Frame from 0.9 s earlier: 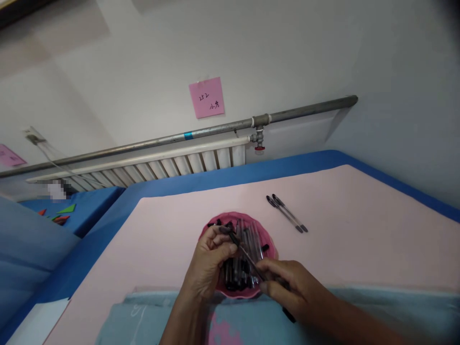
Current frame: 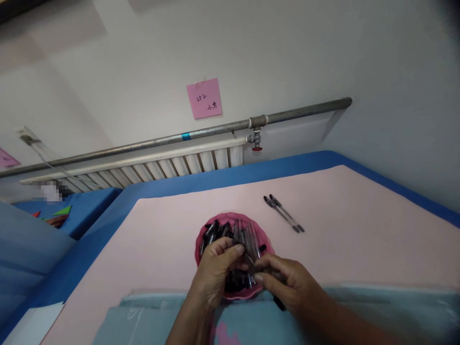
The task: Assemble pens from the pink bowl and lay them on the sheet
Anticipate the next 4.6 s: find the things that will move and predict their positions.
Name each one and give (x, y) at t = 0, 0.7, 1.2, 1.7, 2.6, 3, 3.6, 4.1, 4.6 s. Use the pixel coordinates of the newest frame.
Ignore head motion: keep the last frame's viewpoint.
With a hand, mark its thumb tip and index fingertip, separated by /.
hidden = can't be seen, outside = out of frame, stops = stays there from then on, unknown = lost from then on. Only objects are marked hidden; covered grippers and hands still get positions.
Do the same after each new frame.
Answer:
clear pen with black grip: (259, 274) (266, 254) (266, 252) (265, 252) (264, 252) (264, 252) (263, 253) (259, 282) (256, 284)
left hand: (245, 244)/(241, 250) (210, 227)/(211, 230) (202, 229)/(203, 227) (226, 235)/(232, 224) (210, 264)/(216, 262) (216, 267)/(220, 259) (216, 256)/(219, 259) (217, 241)/(211, 242) (226, 243)/(220, 241)
right hand: (255, 274)/(256, 279) (261, 253)/(261, 253) (262, 251)/(262, 251) (262, 252)/(262, 252) (260, 252)/(261, 253) (260, 253)/(261, 254) (260, 253)/(260, 255) (259, 286)/(256, 289) (257, 289)/(254, 291)

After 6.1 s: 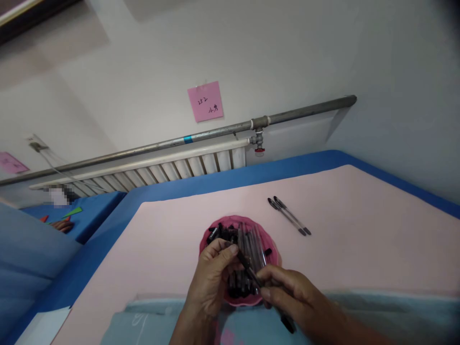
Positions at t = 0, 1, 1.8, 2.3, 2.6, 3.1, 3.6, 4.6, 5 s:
clear pen with black grip: (263, 288) (263, 289) (268, 293) (273, 264) (273, 264) (265, 290) (261, 289) (297, 217) (297, 216)
clear and black pen cap: hidden hidden hidden hidden hidden (219, 239) (224, 244) (285, 202) (285, 202)
left hand: (237, 245)/(235, 247) (238, 243)/(239, 244) (234, 245)/(236, 244) (211, 244)/(211, 246) (217, 253)/(217, 255) (218, 239)/(216, 236) (229, 244)/(224, 241) (234, 245)/(235, 242) (226, 242)/(226, 247)
right hand: (261, 288)/(257, 294) (261, 285)/(259, 292) (266, 288)/(263, 290) (268, 258)/(267, 261) (267, 258)/(266, 261) (262, 289)/(261, 290) (261, 292)/(260, 296) (302, 215)/(299, 220) (284, 236)/(277, 235)

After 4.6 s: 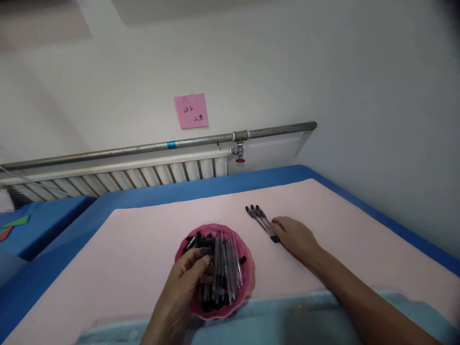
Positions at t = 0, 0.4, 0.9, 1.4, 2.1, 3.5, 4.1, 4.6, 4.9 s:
clear pen barrel: hidden hidden hidden (244, 269) (249, 264) (251, 301) (238, 300) (237, 297) (243, 283)
black ink refill: hidden hidden hidden hidden hidden (197, 235) (207, 242) (209, 242) (227, 234)
left hand: (210, 254)/(212, 251) (202, 251)/(202, 256) (212, 266)/(212, 271) (236, 276)/(237, 284) (216, 267)/(212, 271) (207, 250)/(205, 251) (216, 253)/(213, 257) (219, 253)/(218, 258) (212, 250)/(214, 249)
right hand: (274, 222)/(271, 227) (257, 243)/(251, 243) (248, 257)/(240, 259) (239, 269)/(239, 274) (241, 256)/(247, 265) (240, 294)/(244, 299) (237, 306)/(241, 310) (235, 304)/(242, 308) (236, 282)/(239, 290)

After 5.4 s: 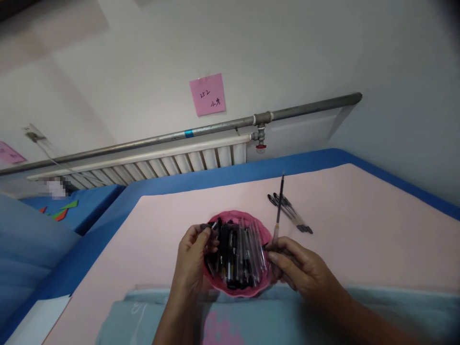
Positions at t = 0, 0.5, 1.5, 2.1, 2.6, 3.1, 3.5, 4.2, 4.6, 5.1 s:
clear pen barrel: (275, 249) (280, 246) (278, 247) (283, 246) (283, 244) (287, 245) (283, 243) (278, 241) stops
black ink refill: (279, 208) (283, 238) (287, 239) (295, 240) (294, 240) (298, 240) (290, 235) (283, 232) stops
left hand: (211, 227)/(210, 231) (234, 256)/(237, 256) (250, 260)/(244, 256) (257, 257)/(250, 254) (257, 255)/(249, 255) (258, 258)/(252, 259) (261, 261)/(257, 261) (269, 267)/(265, 264) (268, 273)/(268, 271) (264, 267)/(268, 268)
right hand: (270, 251)/(269, 257) (273, 251)/(271, 254) (277, 244)/(273, 246) (284, 241)/(278, 240) (279, 242)/(277, 241) (274, 244)/(273, 246) (272, 244)/(270, 250) (268, 249)/(268, 254) (267, 246)/(273, 256) (265, 248)/(268, 256)

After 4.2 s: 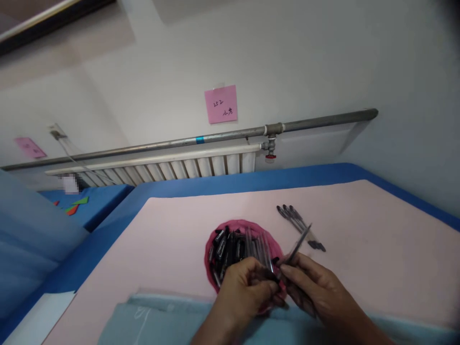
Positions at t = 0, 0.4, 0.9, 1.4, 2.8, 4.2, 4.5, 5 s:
clear pen barrel: (290, 256) (290, 254) (288, 253) (289, 254) (267, 293) (270, 295) (274, 275) (279, 268)
left hand: (280, 284)/(275, 280) (279, 290)/(279, 288) (274, 283)/(278, 285) (226, 246)/(230, 245) (232, 242)/(228, 239) (253, 255)/(249, 256) (241, 246)/(242, 247) (238, 266)/(250, 263)
right hand: (279, 264)/(279, 269) (278, 261)/(283, 272) (276, 263)/(278, 272) (278, 256)/(288, 273) (267, 304)/(279, 317) (268, 300)/(279, 311) (269, 281)/(281, 293) (273, 270)/(286, 281)

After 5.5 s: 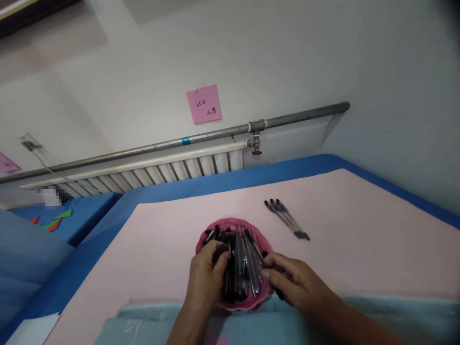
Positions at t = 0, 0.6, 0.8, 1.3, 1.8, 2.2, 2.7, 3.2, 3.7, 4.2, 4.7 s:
clear pen barrel: (264, 264) (261, 278) (259, 278) (258, 276) (254, 276) (256, 275) (257, 273) (257, 270) (256, 272) (251, 271) (260, 271)
left hand: (228, 253)/(231, 251) (221, 246)/(217, 241) (221, 249)/(218, 244) (224, 245)/(220, 244) (225, 243)/(223, 240) (226, 242)/(225, 241) (228, 242)/(225, 243) (224, 239)/(220, 240) (225, 240)/(222, 240) (220, 239)/(215, 239) (235, 246)/(231, 248)
right hand: (259, 269)/(270, 281) (259, 283)/(252, 286) (260, 287)/(251, 289) (261, 284)/(259, 284) (258, 281)/(260, 297) (259, 281)/(261, 295) (257, 277)/(261, 285) (258, 277)/(262, 291) (257, 272)/(262, 293) (255, 272)/(259, 291) (258, 276)/(251, 270)

